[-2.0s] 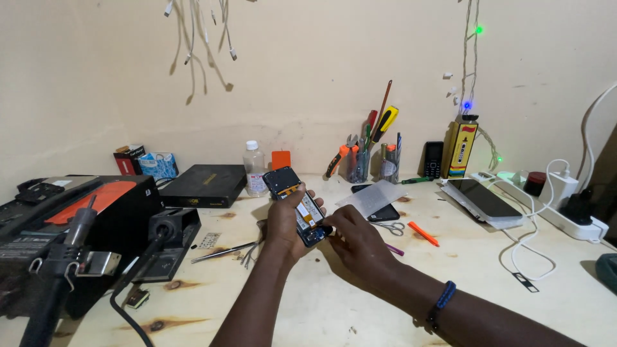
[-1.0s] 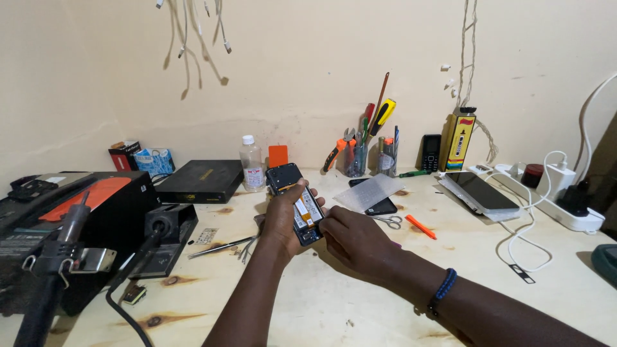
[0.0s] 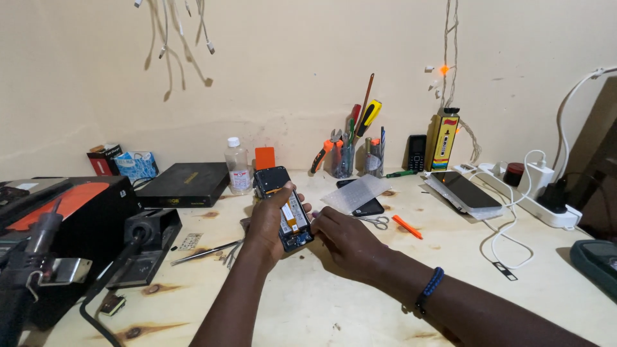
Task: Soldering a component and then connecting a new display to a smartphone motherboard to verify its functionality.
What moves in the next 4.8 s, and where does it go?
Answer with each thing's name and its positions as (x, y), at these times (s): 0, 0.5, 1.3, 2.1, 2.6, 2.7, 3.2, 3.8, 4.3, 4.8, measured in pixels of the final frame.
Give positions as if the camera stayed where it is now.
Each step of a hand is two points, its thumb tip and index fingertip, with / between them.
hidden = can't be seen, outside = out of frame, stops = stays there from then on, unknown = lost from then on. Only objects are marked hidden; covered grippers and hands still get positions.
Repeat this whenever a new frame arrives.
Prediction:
left hand: (289, 184)/(296, 188) (284, 184)/(290, 188) (284, 186)/(288, 188) (295, 194)/(292, 195) (290, 194)/(294, 194) (289, 195)/(293, 194) (288, 193)/(294, 194) (295, 197)/(294, 196) (292, 195)/(297, 195) (293, 197)/(287, 198)
right hand: (318, 234)/(311, 234) (308, 246)/(303, 236) (311, 229)/(313, 225) (310, 240)/(308, 233) (314, 237)/(307, 230) (314, 234)/(306, 230) (315, 237)/(304, 231) (316, 232)/(311, 226) (320, 227)/(317, 225) (306, 244)/(300, 238)

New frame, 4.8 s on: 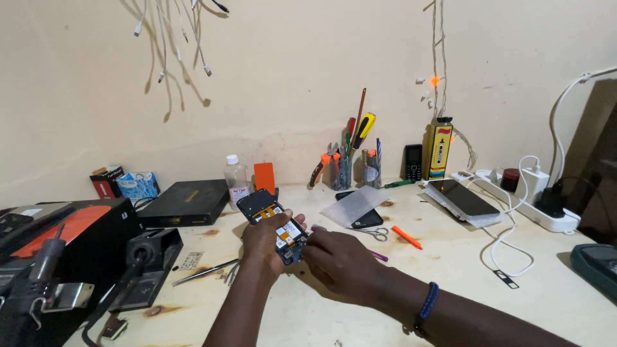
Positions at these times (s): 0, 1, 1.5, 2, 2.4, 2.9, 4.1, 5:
left hand: (292, 213)/(287, 213) (289, 210)/(293, 212) (287, 208)/(292, 210) (291, 210)/(296, 213) (293, 212)/(296, 213) (293, 213)/(297, 213) (291, 211)/(295, 213) (297, 206)/(295, 200)
right hand: (306, 259)/(300, 254) (316, 254)/(300, 247) (307, 255)/(299, 242) (311, 252)/(304, 244) (309, 255)/(304, 246) (309, 255)/(304, 245) (311, 260)/(301, 248) (312, 234)/(308, 243)

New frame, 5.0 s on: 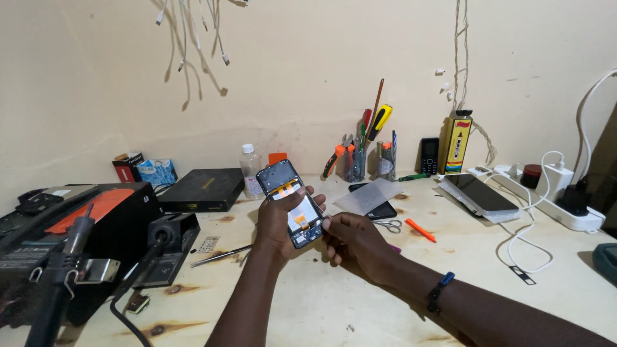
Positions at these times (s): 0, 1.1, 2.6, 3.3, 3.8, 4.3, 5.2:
opened smartphone with exposed battery: (291, 203) (284, 207) (299, 213) (301, 212) (305, 213) (298, 214) (300, 215)
small blue circuit board: (312, 231) (318, 279) (327, 218) (335, 209) (339, 209) (324, 229) (316, 242)
left hand: (309, 195)/(307, 190) (296, 196)/(298, 192) (317, 204)/(313, 199) (315, 206)/(317, 200) (317, 206)/(322, 198) (312, 206)/(316, 201) (312, 204)/(316, 201)
right hand: (323, 223)/(319, 231) (318, 270)/(308, 264) (332, 223)/(332, 222) (345, 213)/(345, 212) (344, 215)/(343, 216) (329, 231)/(326, 225) (328, 233)/(321, 231)

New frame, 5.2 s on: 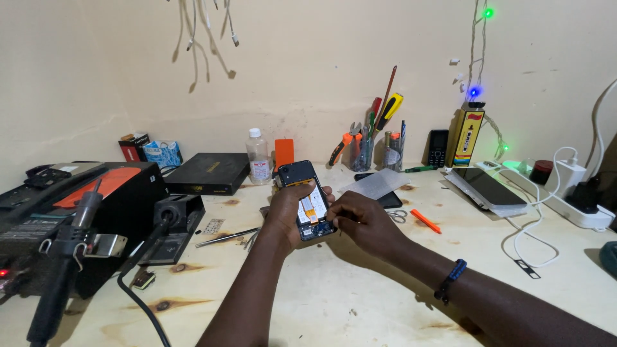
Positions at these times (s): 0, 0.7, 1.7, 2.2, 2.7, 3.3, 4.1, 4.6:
right hand: (335, 219)/(328, 217) (336, 219)/(328, 217) (335, 226)/(331, 223) (328, 239)/(323, 234) (327, 235)/(314, 229) (324, 237)/(309, 232) (324, 236)/(315, 227) (324, 237)/(315, 229)

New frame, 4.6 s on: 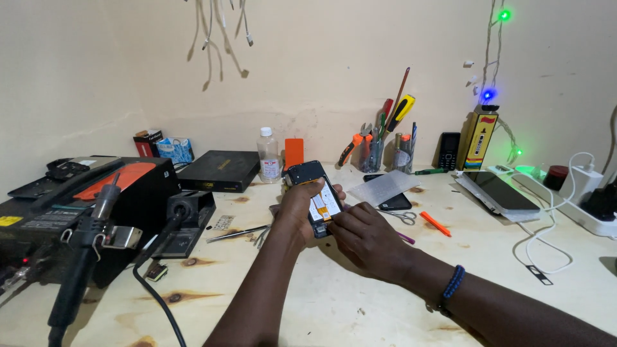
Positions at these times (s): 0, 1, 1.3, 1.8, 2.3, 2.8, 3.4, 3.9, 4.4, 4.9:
opened smartphone with exposed battery: (315, 199) (315, 186) (318, 186) (314, 185) (314, 188) (319, 190) (322, 189) (324, 190) (323, 189) (316, 187)
left hand: (328, 184)/(337, 186) (325, 169)/(324, 164) (329, 170)/(325, 166) (326, 170)/(324, 165) (326, 171)/(323, 167) (329, 173)/(327, 170) (333, 172)/(329, 170) (336, 174)/(330, 171) (334, 173)/(330, 171) (327, 171)/(322, 166)
right hand: (333, 235)/(325, 228) (335, 216)/(328, 219) (339, 219)/(332, 219) (341, 218)/(329, 216) (344, 213)/(330, 215) (336, 223)/(327, 219) (337, 224)/(328, 218) (338, 227)/(331, 220) (336, 227)/(330, 217) (343, 217)/(330, 213)

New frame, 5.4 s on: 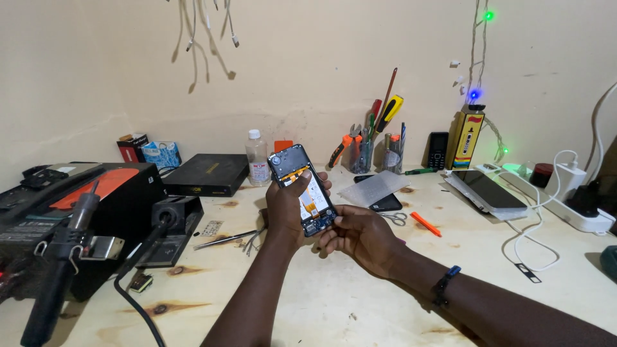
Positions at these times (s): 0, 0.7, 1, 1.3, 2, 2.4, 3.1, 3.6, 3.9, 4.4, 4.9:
opened smartphone with exposed battery: (303, 190) (309, 192) (308, 193) (324, 177) (322, 170) (323, 175) (319, 182) (315, 183) (315, 185) (313, 186) (311, 182)
small blue circuit board: (323, 222) (327, 223) (326, 223) (344, 204) (339, 202) (340, 204) (339, 207) (334, 208) (334, 210) (334, 208) hidden
left hand: (312, 173)/(309, 169) (319, 175)/(314, 171) (318, 176)/(314, 174) (340, 206)/(334, 193) (332, 202)/(328, 185) (339, 204)/(329, 186) (341, 213)/(336, 185) (336, 211)/(331, 183) (333, 213)/(328, 188) (333, 213)/(328, 189) (330, 210)/(322, 189)
right hand: (335, 220)/(317, 213) (325, 224)/(318, 221) (325, 224)/(319, 220) (340, 208)/(335, 206) (348, 198)/(333, 197) (348, 198)/(338, 199) (344, 203)/(338, 206) (341, 206)/(335, 196) (343, 208)/(335, 201) (343, 213)/(335, 207) (341, 219)/(331, 208)

